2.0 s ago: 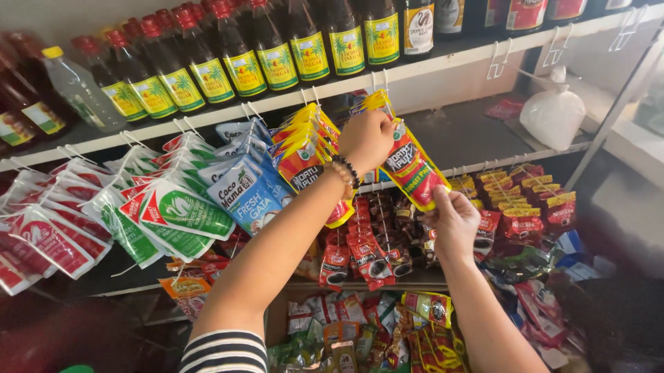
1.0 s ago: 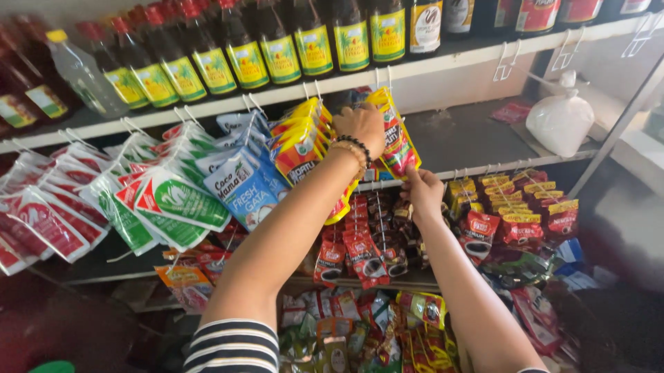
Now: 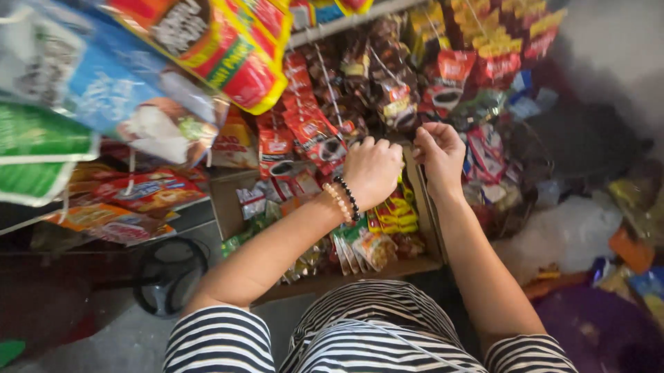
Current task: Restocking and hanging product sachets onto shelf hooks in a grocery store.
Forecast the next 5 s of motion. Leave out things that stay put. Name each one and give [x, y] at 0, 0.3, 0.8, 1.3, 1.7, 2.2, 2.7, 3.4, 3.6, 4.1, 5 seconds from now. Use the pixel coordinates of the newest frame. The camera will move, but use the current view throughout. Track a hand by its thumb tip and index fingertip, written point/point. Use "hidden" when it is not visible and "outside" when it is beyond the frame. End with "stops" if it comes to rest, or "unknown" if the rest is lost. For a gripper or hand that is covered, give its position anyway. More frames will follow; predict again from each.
red and yellow Datu Puti sachet: hidden hidden hidden hidden [386, 212] [386, 225] [411, 196] [359, 44] outside outside outside
left hand: [402, 165]/[391, 161] [395, 196]/[390, 197] [387, 222]/[389, 225] [383, 223]/[386, 223] [380, 209]/[384, 210] [382, 203]/[384, 200] [406, 170]/[408, 162] outside outside outside outside
right hand: [423, 129]/[424, 128] [428, 177]/[430, 177] [396, 220]/[394, 215] [392, 200]/[391, 205] [390, 228]/[387, 232] [394, 251]/[391, 255] [424, 229]/[420, 236] [407, 108]/[397, 106] [398, 58]/[388, 61] [391, 45]/[379, 55] [356, 22]/[359, 43]

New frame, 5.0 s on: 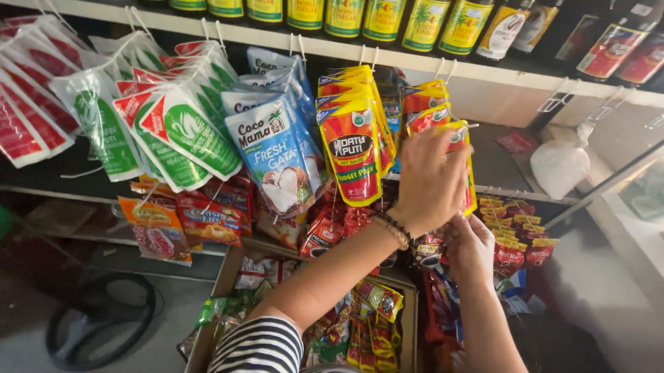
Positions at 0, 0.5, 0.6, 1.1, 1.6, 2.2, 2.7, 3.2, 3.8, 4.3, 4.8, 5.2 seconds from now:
red and yellow Datu Puti sachet: [462, 169] [427, 129] [428, 126] [429, 126] [435, 162] stops
red and yellow Datu Puti sachet: hidden hidden hidden hidden hidden hidden hidden hidden [379, 369] outside [434, 341] [460, 223]
left hand: [467, 171]/[469, 146] [460, 165]/[451, 125] [459, 160]/[451, 121] [460, 176]/[453, 135] [455, 252]/[446, 233] [434, 329]/[429, 320] [404, 349]/[399, 342] [385, 338]/[387, 344] [389, 338]/[392, 337] [414, 348]/[417, 347] [446, 306]/[451, 308] [483, 172]/[475, 171]
right hand: [458, 208]/[453, 219] [434, 179]/[430, 171] [434, 177]/[429, 169] [439, 176]/[433, 173] [450, 237]/[446, 242] [426, 329]/[425, 326] [398, 353]/[396, 348] [390, 341]/[388, 347] outside outside [434, 365]/[434, 352] [468, 255]/[458, 248]

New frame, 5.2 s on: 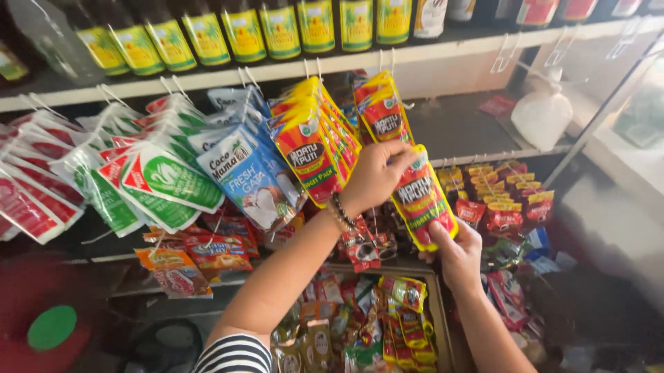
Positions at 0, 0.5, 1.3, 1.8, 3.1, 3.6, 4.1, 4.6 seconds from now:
red and yellow Datu Puti sachet: [420, 200] [409, 149] [390, 132] [376, 112] [388, 146] stops
left hand: [417, 155]/[415, 155] [397, 101]/[393, 107] [424, 168]/[417, 128] [421, 145]/[398, 105] [431, 271]/[429, 263] [419, 338]/[422, 331] [402, 360]/[404, 357] [399, 349]/[401, 356]
right hand: [435, 224]/[429, 221] [426, 174]/[419, 180] [413, 169]/[404, 171] [400, 158]/[396, 148] [437, 266]/[434, 263] [424, 340]/[423, 338] [402, 364]/[403, 359] [401, 356]/[398, 360]

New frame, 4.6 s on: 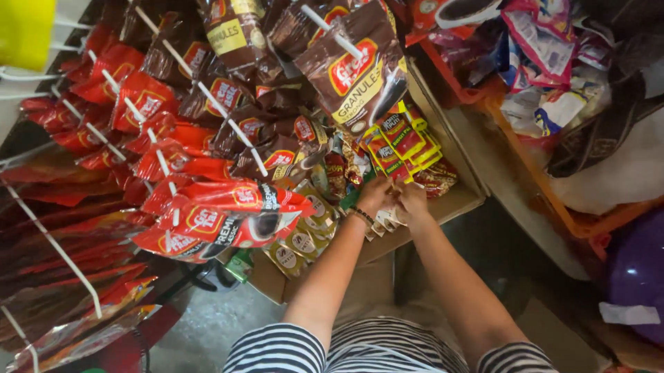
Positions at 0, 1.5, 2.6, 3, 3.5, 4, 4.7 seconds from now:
left hand: [392, 175]/[397, 180] [352, 294]/[356, 260] unknown
right hand: [396, 178]/[394, 184] [427, 212]/[412, 204] unknown

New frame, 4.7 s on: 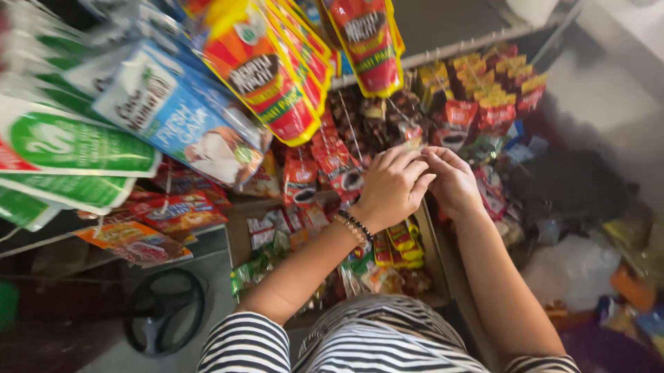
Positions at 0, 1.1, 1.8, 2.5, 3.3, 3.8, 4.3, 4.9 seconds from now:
red and yellow Datu Puti sachet: hidden hidden [386, 240] [402, 272] [446, 239] [431, 166] [381, 74] [379, 69]
left hand: [430, 176]/[427, 163] [404, 257]/[406, 242] [388, 244]/[390, 244] [401, 251]/[400, 251] [460, 235]/[467, 232] [449, 131]/[457, 128] outside outside
right hand: [434, 152]/[427, 150] [398, 250]/[395, 243] [388, 267]/[389, 265] [410, 301]/[404, 297] [434, 248]/[427, 242] [408, 198]/[414, 165] [405, 108]/[386, 121] [404, 96]/[383, 106]

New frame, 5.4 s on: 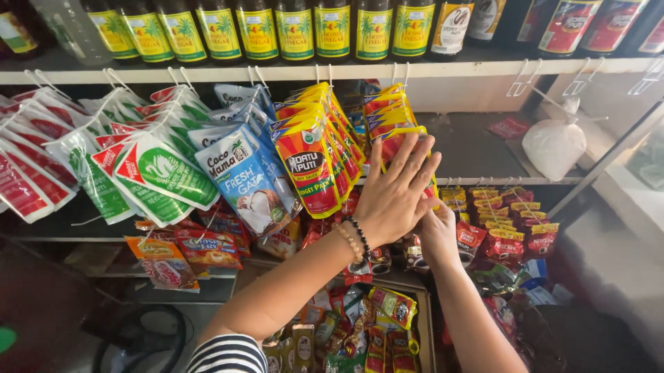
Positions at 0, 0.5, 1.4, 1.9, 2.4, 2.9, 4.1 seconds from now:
red and yellow Datu Puti sachet: [407, 166] [409, 161] [401, 149] [419, 149] stops
left hand: [436, 202]/[435, 153] [447, 208]/[428, 146] [438, 207]/[416, 158] [458, 287]/[440, 246] [468, 349]/[461, 325] [444, 361]/[438, 349] [393, 339]/[397, 353]
right hand: [423, 196]/[411, 204] [426, 195]/[417, 186] [418, 197]/[415, 194] [448, 259]/[448, 254] [458, 335]/[462, 330] [423, 363]/[430, 357] [405, 348]/[401, 353]

